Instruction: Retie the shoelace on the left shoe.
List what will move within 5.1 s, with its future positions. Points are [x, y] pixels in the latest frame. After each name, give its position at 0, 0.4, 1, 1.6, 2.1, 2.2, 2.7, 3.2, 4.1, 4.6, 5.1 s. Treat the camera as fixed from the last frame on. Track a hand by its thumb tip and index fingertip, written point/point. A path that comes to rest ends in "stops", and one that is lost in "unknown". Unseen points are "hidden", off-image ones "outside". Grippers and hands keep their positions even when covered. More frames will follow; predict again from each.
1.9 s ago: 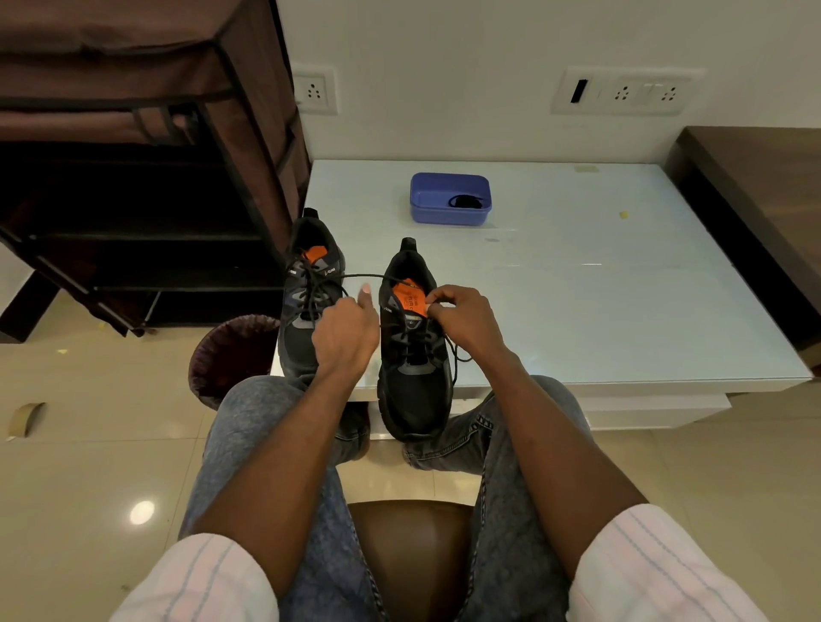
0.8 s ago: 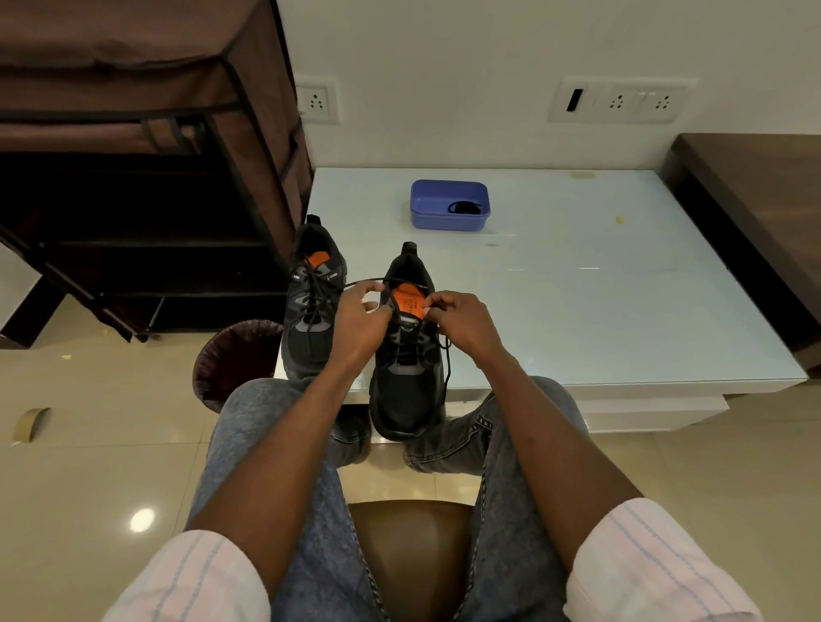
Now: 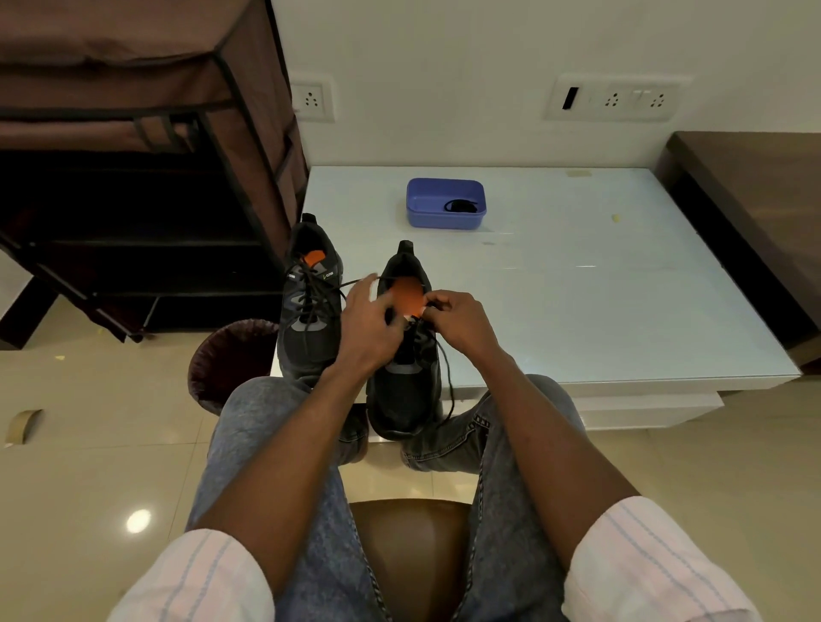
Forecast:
black shoelace: [408, 331] [390, 322] [401, 326] [376, 325] [396, 332] [398, 332] [412, 328] [410, 328] [421, 326] [413, 326] [415, 322]
left hand: [399, 314]/[399, 301] [329, 299]/[340, 293] [386, 297]/[390, 316] [325, 312]/[255, 286] [392, 288]/[371, 291] [400, 293]/[374, 295] [384, 295]/[392, 309] [396, 305]/[396, 305] [391, 303]/[393, 293] stops
right hand: [422, 311]/[416, 310] [422, 311]/[417, 311] [425, 310]/[417, 310] [417, 314]/[410, 310] [410, 326]/[409, 320] [414, 322]/[414, 308] [452, 327]/[446, 324] [446, 314]/[439, 310] [479, 316]/[471, 315] [428, 310]/[417, 312] [415, 319]/[411, 303]

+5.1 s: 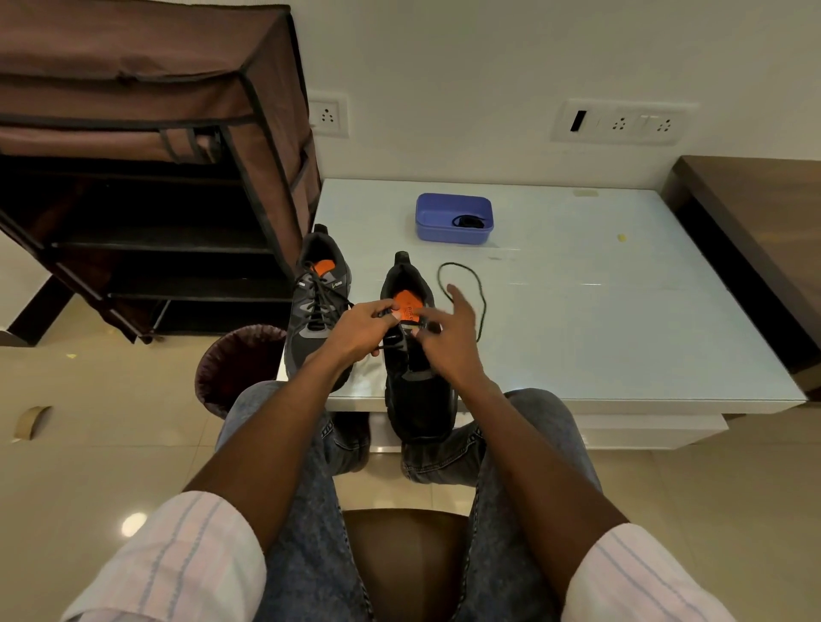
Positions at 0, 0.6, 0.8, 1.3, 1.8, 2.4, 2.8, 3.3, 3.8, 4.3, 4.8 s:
black shoelace: [419, 333] [429, 338] [420, 343] [415, 345] [420, 345] [423, 344] [412, 348] [438, 344] [423, 342] stops
left hand: [397, 312]/[398, 305] [386, 312]/[391, 303] [391, 308]/[380, 297] [411, 312]/[392, 301] [401, 323]/[390, 296] [406, 320]/[394, 294] stops
right hand: [420, 330]/[416, 315] [462, 331]/[457, 318] [440, 324]/[441, 305] [412, 345]/[414, 351] [456, 336]/[449, 335] [468, 329]/[458, 328] [416, 341]/[410, 335] [495, 335]/[487, 328] [448, 327]/[436, 331] [417, 335]/[413, 317] [446, 333]/[437, 339]

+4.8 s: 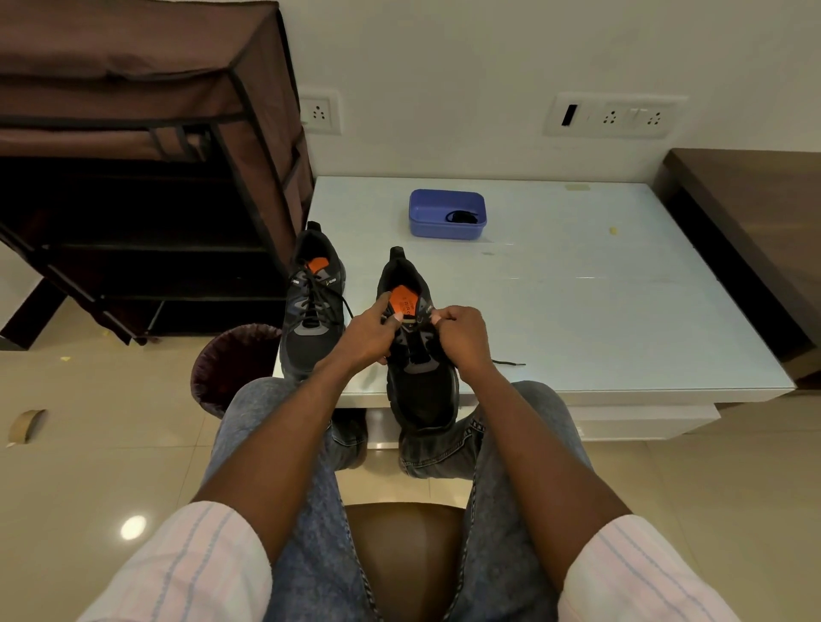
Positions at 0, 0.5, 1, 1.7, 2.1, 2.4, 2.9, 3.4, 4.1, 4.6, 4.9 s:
black shoelace: [419, 337] [420, 341] [434, 346] [416, 336] [423, 335] [418, 334] [424, 338] [410, 336] [412, 334] [387, 332] [398, 340]
left hand: [400, 313]/[391, 289] [400, 316]/[404, 311] [389, 319]/[398, 321] [384, 319]/[388, 318] [413, 331]/[415, 314] [393, 313]/[397, 318] [411, 338]/[413, 303] [356, 294]/[362, 298] [397, 307]/[399, 314] [343, 300]/[321, 302] [363, 288]/[348, 278]
right hand: [440, 327]/[431, 334] [435, 316]/[452, 307] [444, 311]/[435, 286] [434, 321]/[417, 314] [441, 322]/[414, 312] [441, 321]/[416, 310] [430, 314]/[421, 323] [426, 311]/[415, 310] [426, 310]/[415, 307] [426, 322]/[416, 312] [424, 326]/[422, 298]

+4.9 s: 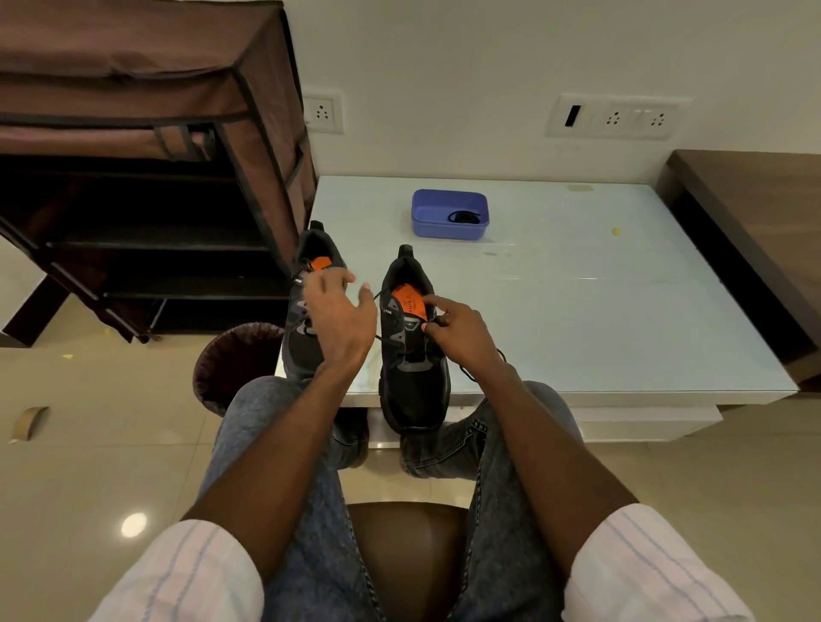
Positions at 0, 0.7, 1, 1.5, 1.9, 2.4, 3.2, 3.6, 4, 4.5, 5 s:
black shoelace: [400, 340] [410, 334] [397, 342] [410, 336] [398, 331] [392, 328] [378, 327] [405, 339] [385, 323] [408, 337] [367, 343]
left hand: [365, 288]/[351, 277] [428, 346]/[423, 346] [383, 332]/[383, 327] [411, 334]/[408, 340] [389, 324]/[395, 304] [362, 290]/[368, 297] [341, 296]/[349, 291] [414, 346]/[414, 332] [352, 302]/[360, 300] [413, 342]/[409, 338] [313, 296]/[314, 293]

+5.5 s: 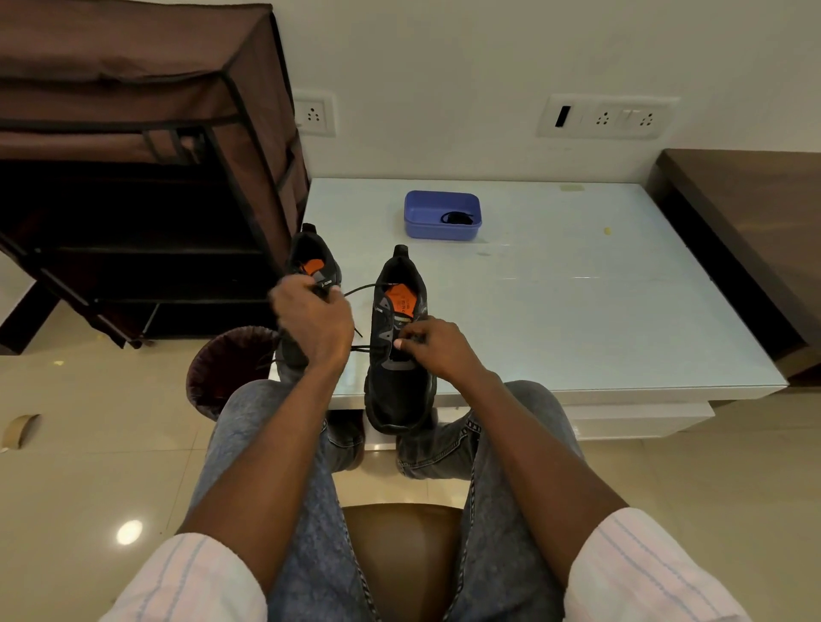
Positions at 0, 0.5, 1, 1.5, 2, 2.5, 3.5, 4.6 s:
black shoelace: [363, 348] [393, 345] [405, 343] [414, 335] [398, 343] [433, 333] [407, 342] [367, 349]
left hand: [348, 292]/[329, 294] [382, 320]/[376, 287] [387, 319]/[380, 288] [382, 319]/[376, 289] [389, 317]/[379, 289] [387, 316]/[377, 288] [387, 315]/[378, 287] [336, 289]/[325, 296]
right hand: [400, 343]/[397, 340] [399, 338]/[403, 327] [421, 333]/[416, 321] [449, 327]/[448, 321] [400, 347]/[394, 346] [471, 335]/[467, 324] [399, 343]/[394, 339] [408, 339]/[404, 332]

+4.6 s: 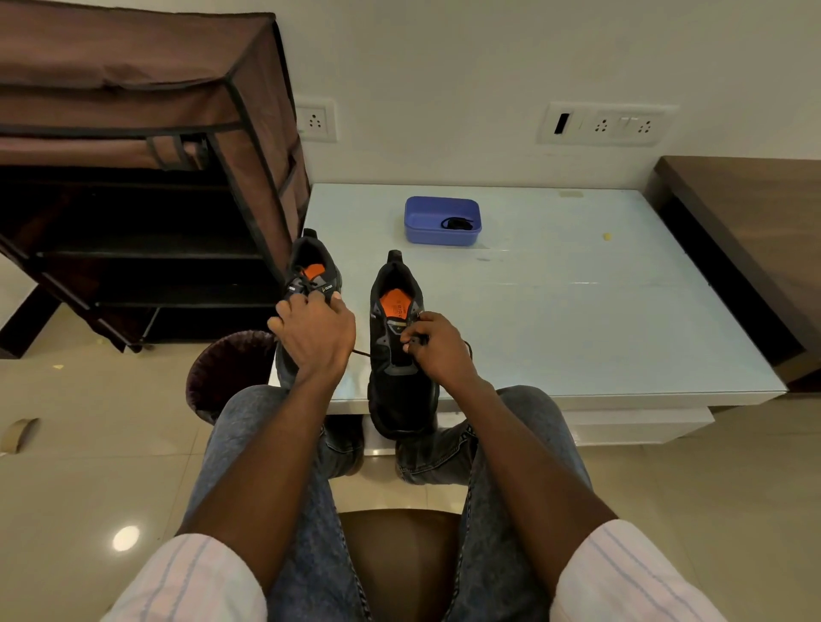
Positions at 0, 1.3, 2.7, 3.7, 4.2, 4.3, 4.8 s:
black shoelace: [367, 354] [438, 348] [437, 348] [436, 337] [440, 346] [441, 346] [437, 331]
left hand: [337, 294]/[325, 301] [385, 323]/[373, 297] stops
right hand: [408, 344]/[404, 337] [393, 356]/[391, 339] [400, 356]/[397, 354] [452, 341]/[443, 350] [405, 355]/[403, 352] [408, 355]/[406, 352] [423, 340]/[417, 334]

